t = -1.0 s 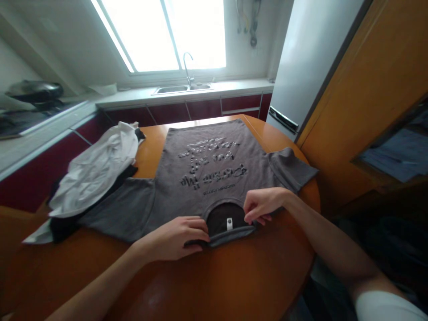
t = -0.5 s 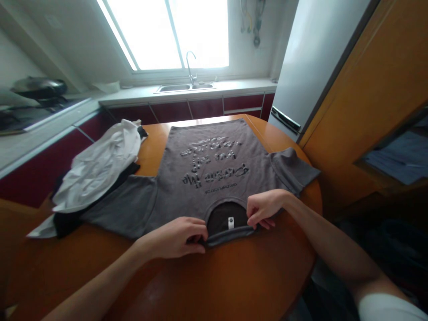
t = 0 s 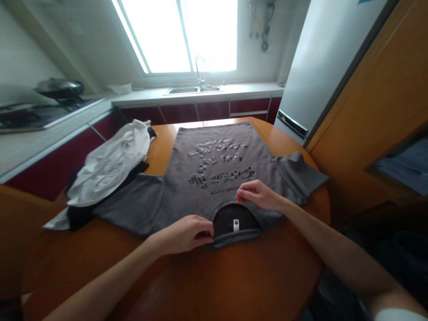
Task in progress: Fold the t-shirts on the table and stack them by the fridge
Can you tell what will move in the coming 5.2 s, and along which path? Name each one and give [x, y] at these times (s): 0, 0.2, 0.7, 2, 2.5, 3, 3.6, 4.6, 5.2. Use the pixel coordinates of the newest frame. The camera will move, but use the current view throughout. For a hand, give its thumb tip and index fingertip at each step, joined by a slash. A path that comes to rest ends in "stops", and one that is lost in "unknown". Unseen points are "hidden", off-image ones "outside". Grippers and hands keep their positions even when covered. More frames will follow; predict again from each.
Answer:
left hand: [211, 241]/[210, 244] [212, 240]/[211, 244] [211, 214]/[217, 196] [216, 222]/[218, 198] [181, 193]/[181, 179] [102, 204]/[98, 202] [104, 209]/[93, 200] [154, 179]/[158, 175] [179, 197]/[182, 183]
right hand: [238, 194]/[238, 201] [242, 189]/[235, 191] [246, 182]/[239, 176] [232, 203]/[231, 183] [239, 188]/[237, 174] [239, 189]/[236, 174] [240, 188]/[237, 174] [202, 183]/[197, 189] [201, 186]/[197, 187]

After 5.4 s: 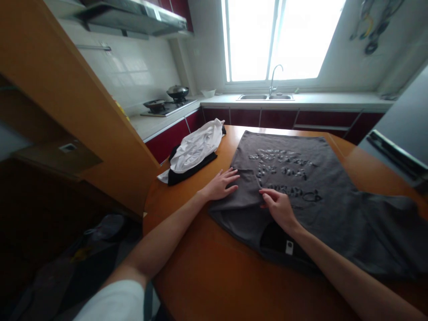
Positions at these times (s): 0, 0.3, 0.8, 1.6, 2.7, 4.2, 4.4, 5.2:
left hand: [238, 189]/[242, 177] [240, 193]/[244, 181] [226, 172]/[230, 167] [225, 175]/[229, 171] [240, 184]/[241, 174] [239, 184]/[242, 175] [237, 183]/[242, 175] [241, 190]/[244, 179]
right hand: [262, 193]/[258, 192] [263, 195]/[256, 195] [265, 195]/[260, 195] [265, 196]/[258, 195] [269, 196]/[264, 192] [247, 168]/[244, 164] [244, 190]/[244, 178] [246, 189]/[246, 179]

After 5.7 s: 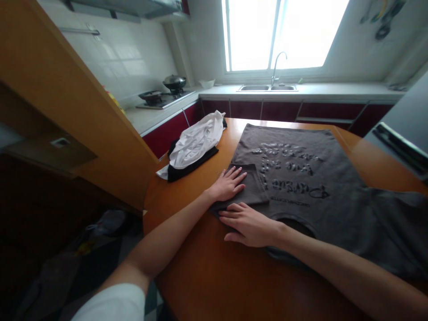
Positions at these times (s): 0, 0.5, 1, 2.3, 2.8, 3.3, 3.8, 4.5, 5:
dark grey t-shirt with lettering: [291, 183] [291, 183] [291, 183] [291, 183] [291, 183] [291, 183] [291, 183] [281, 174] [278, 172]
left hand: [244, 186]/[247, 174] [245, 184]/[247, 173] [240, 177]/[242, 168] [236, 174]/[236, 165] [237, 175]/[238, 164] [238, 175]/[239, 165] [237, 175]/[239, 166] stops
right hand: [224, 239]/[219, 223] [232, 208]/[233, 212] [244, 192]/[243, 188] [244, 191]/[250, 176] [243, 192]/[249, 177] [243, 192]/[248, 177] [244, 189]/[248, 177] outside outside

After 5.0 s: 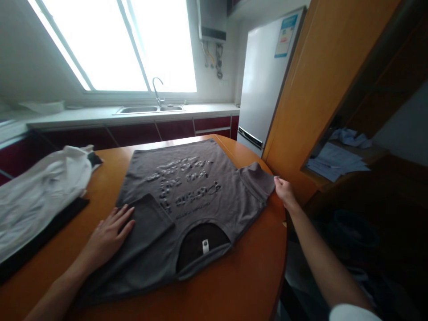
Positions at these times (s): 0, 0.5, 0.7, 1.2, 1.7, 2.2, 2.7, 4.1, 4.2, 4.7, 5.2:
left hand: [131, 219]/[133, 209] [131, 220]/[133, 209] [131, 221]/[134, 209] [128, 222]/[131, 211] [143, 217]/[147, 194] [217, 210]/[224, 207] [226, 186]/[230, 182] [162, 221]/[156, 207] [162, 221]/[157, 207] [141, 214]/[135, 202] [144, 211]/[139, 198]
right hand: [275, 175]/[271, 183] [236, 189]/[226, 185] [244, 162]/[238, 163] [228, 172]/[224, 168] [234, 164]/[230, 161] [231, 170]/[227, 167] [232, 168]/[227, 163] [215, 188]/[219, 177] [215, 189]/[219, 179] [224, 181]/[231, 173] [218, 184]/[223, 174]

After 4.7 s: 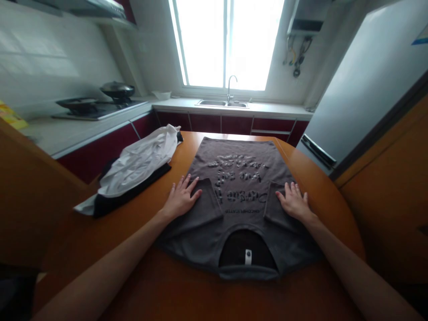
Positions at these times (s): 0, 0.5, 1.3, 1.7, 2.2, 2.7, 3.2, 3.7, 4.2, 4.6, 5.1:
left hand: [201, 190]/[198, 178] [204, 189]/[202, 176] [211, 198]/[211, 184] [209, 195]/[206, 183] [209, 195]/[206, 183] unknown
right hand: [278, 190]/[287, 183] [272, 191]/[279, 182] [276, 190]/[289, 183] [277, 191]/[289, 184] [274, 191]/[280, 181] [271, 193]/[277, 184] [271, 193]/[278, 184] [271, 193]/[278, 184] [260, 200]/[263, 188] [261, 200]/[263, 188] [268, 207]/[264, 196]

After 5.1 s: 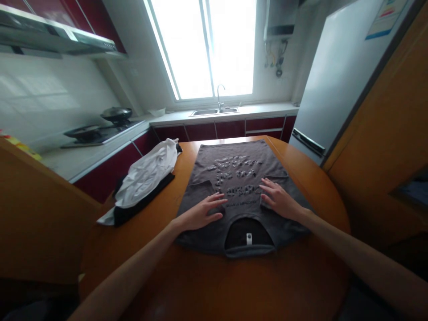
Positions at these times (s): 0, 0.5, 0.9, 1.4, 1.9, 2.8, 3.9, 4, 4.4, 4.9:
dark grey t-shirt with lettering: [239, 187] [239, 187] [239, 187] [240, 187] [240, 187] [239, 206] [236, 183] stops
left hand: [221, 216]/[228, 202] [186, 255]/[200, 242] [163, 244]/[185, 232] [171, 240]/[183, 235] [168, 243]/[179, 241] [161, 223]/[166, 222] [188, 183]/[186, 182] [188, 183]/[186, 182] [190, 181]/[188, 180] [193, 176]/[193, 170]
right hand: [262, 196]/[258, 188] [294, 241]/[285, 233] [311, 233]/[298, 224] [318, 224]/[307, 217] [326, 229]/[311, 224] [326, 218]/[318, 215] [283, 175]/[283, 175] [284, 174]/[284, 174] [282, 172]/[284, 172] [285, 166]/[283, 165]

